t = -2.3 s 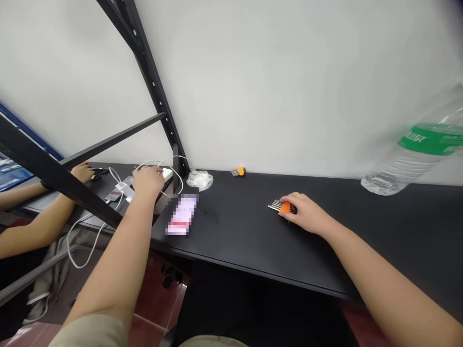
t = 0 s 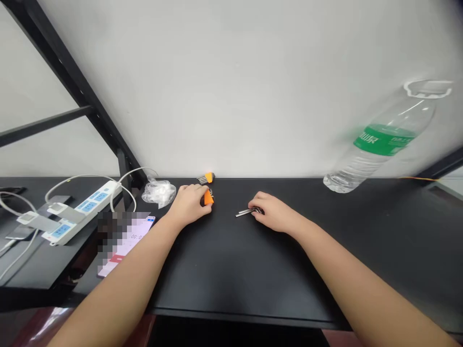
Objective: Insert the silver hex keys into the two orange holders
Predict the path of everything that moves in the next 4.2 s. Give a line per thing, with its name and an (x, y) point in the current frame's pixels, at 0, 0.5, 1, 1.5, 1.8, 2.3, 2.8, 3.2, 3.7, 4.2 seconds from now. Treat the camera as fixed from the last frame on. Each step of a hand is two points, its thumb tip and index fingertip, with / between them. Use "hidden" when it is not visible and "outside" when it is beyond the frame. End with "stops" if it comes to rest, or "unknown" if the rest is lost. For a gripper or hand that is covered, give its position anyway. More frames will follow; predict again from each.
orange hex key holder: (208, 198) (214, 200) (219, 202) (237, 201) (234, 202) (228, 200) (236, 207) (232, 206) (224, 200) (238, 207)
silver hex key: (247, 211) (243, 215) (239, 218) (237, 222) stops
silver hex key: hidden hidden hidden (243, 200) (243, 201) (241, 218) hidden hidden hidden hidden
silver hex key: hidden hidden hidden hidden hidden hidden (242, 204) (240, 202) (239, 219) hidden
right hand: (255, 213)/(249, 212) (255, 215)/(250, 217) (252, 220)/(248, 221) (249, 206)/(242, 200) (249, 207)/(244, 202) (247, 223)/(243, 218) (245, 206)/(241, 207) (247, 207)/(243, 205) (248, 224)/(244, 222) (246, 208)/(243, 210)

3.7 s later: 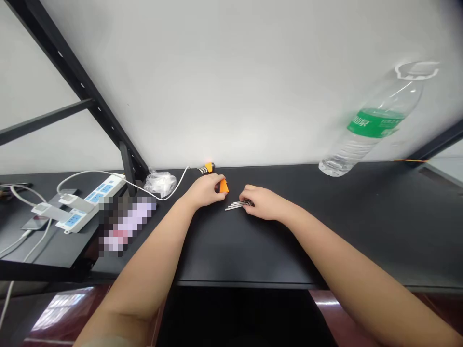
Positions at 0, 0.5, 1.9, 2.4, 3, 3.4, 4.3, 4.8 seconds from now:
orange hex key holder: (224, 186) (237, 190) (237, 193) (230, 193) (232, 191) (229, 193) (228, 189) (224, 186)
thin silver hex key: hidden hidden hidden hidden hidden hidden (237, 183) (242, 195)
left hand: (224, 193)/(225, 186) (237, 201)/(238, 194) (240, 201)/(242, 192) (230, 201)/(230, 195) (233, 199)/(240, 184) (229, 200)/(238, 186) (230, 198)/(235, 181) (225, 195)/(230, 179)
right hand: (246, 207)/(243, 205) (244, 192)/(241, 194) (245, 190)/(241, 189) (249, 191)/(243, 188) (249, 184)/(242, 182) (249, 187)/(242, 185) (242, 191)/(241, 188) (251, 193)/(248, 195)

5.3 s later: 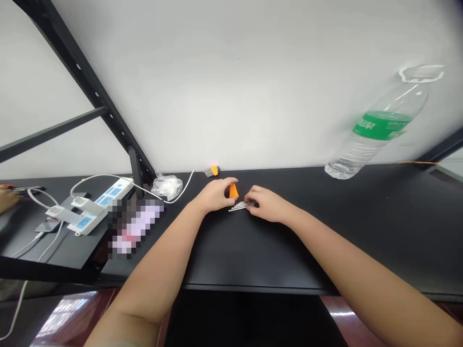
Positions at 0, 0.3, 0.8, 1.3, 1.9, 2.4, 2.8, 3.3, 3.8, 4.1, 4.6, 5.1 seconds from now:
orange hex key holder: (234, 191) (233, 192) (232, 192) (221, 191) (228, 195) (234, 197) (235, 195) (232, 197) (227, 194) (226, 195) (228, 194) (233, 197)
large silver hex key: (238, 209) (238, 209) (244, 204) (241, 201) (242, 195) (238, 196) (230, 201) (229, 200) (227, 197) (228, 198) (229, 197) (234, 199)
left hand: (234, 199)/(239, 181) (235, 200)/(239, 182) (234, 200)/(237, 183) (222, 199)/(227, 182) (228, 202)/(233, 187) (236, 206)/(241, 193) (238, 205)/(240, 184) (235, 204)/(236, 190) (230, 201)/(231, 188) (229, 202)/(231, 188) (231, 204)/(233, 189) (237, 207)/(237, 198)
right hand: (251, 207)/(247, 205) (254, 203)/(251, 202) (252, 204)/(251, 207) (252, 202)/(247, 204) (252, 194)/(245, 198) (246, 202)/(239, 204) (244, 202)/(241, 200) (245, 200)/(240, 199) (255, 203)/(255, 206) (256, 200)/(254, 203) (252, 194)/(247, 199) (244, 201)/(238, 202)

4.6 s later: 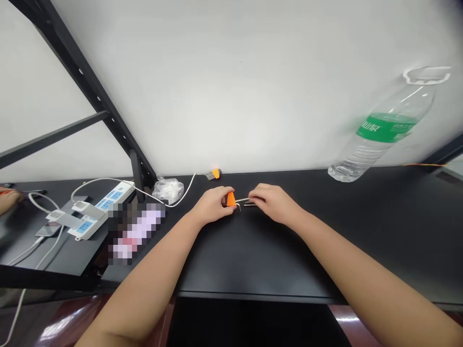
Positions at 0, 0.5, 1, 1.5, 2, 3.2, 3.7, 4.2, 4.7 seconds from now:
orange hex key holder: (231, 199) (236, 202) stops
left hand: (233, 209)/(236, 193) (240, 212)/(240, 203) (236, 212)/(238, 198) (238, 212)/(240, 199) (240, 213)/(240, 204) (238, 213)/(240, 200) (241, 214)/(240, 208) (240, 214)/(243, 201) (240, 214)/(242, 200)
right hand: (255, 199)/(250, 203) (247, 206)/(241, 207) (259, 208)/(258, 211) (254, 208)/(251, 210) (248, 206)/(240, 208) (256, 202)/(253, 205) (248, 205)/(243, 208) (256, 200)/(252, 201) (262, 203)/(262, 207)

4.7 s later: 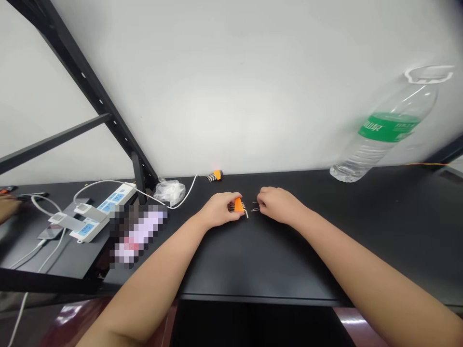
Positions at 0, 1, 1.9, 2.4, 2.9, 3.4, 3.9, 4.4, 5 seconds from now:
small silver hex key: hidden (253, 207) (247, 201) (245, 193) (244, 195) hidden hidden hidden hidden
small silver hex key: hidden hidden hidden hidden hidden (257, 211) (249, 202) (250, 203) hidden
right hand: (264, 204)/(264, 207) (264, 214)/(264, 215) (253, 203)/(250, 208) (249, 200)/(245, 193) (250, 198)/(246, 204) (265, 209)/(263, 210) (261, 205)/(260, 207) (257, 203)/(256, 208) (251, 202)/(251, 199)

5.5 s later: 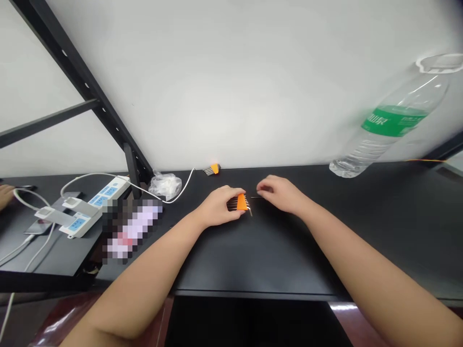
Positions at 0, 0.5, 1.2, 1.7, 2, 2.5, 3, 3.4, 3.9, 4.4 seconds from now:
orange hex key holder: (242, 202) (241, 204) (241, 204) (242, 203) (242, 205) (243, 206) (245, 208) (246, 205) (263, 188) (273, 189)
left hand: (243, 213)/(247, 195) (241, 214)/(247, 196) (242, 215)/(247, 197) (242, 214)/(246, 198) (242, 215)/(247, 200) (243, 218)/(249, 202) (246, 219)/(251, 204) (247, 216)/(252, 198) (221, 175)/(215, 167) (220, 178)/(217, 174)
right hand: (259, 194)/(258, 195) (267, 205)/(265, 207) (263, 204)/(262, 205) (261, 200)/(260, 204) (262, 201)/(259, 206) (262, 201)/(257, 205) (254, 201)/(249, 205) (247, 198)/(244, 197) (264, 190)/(259, 189) (275, 192)/(274, 195)

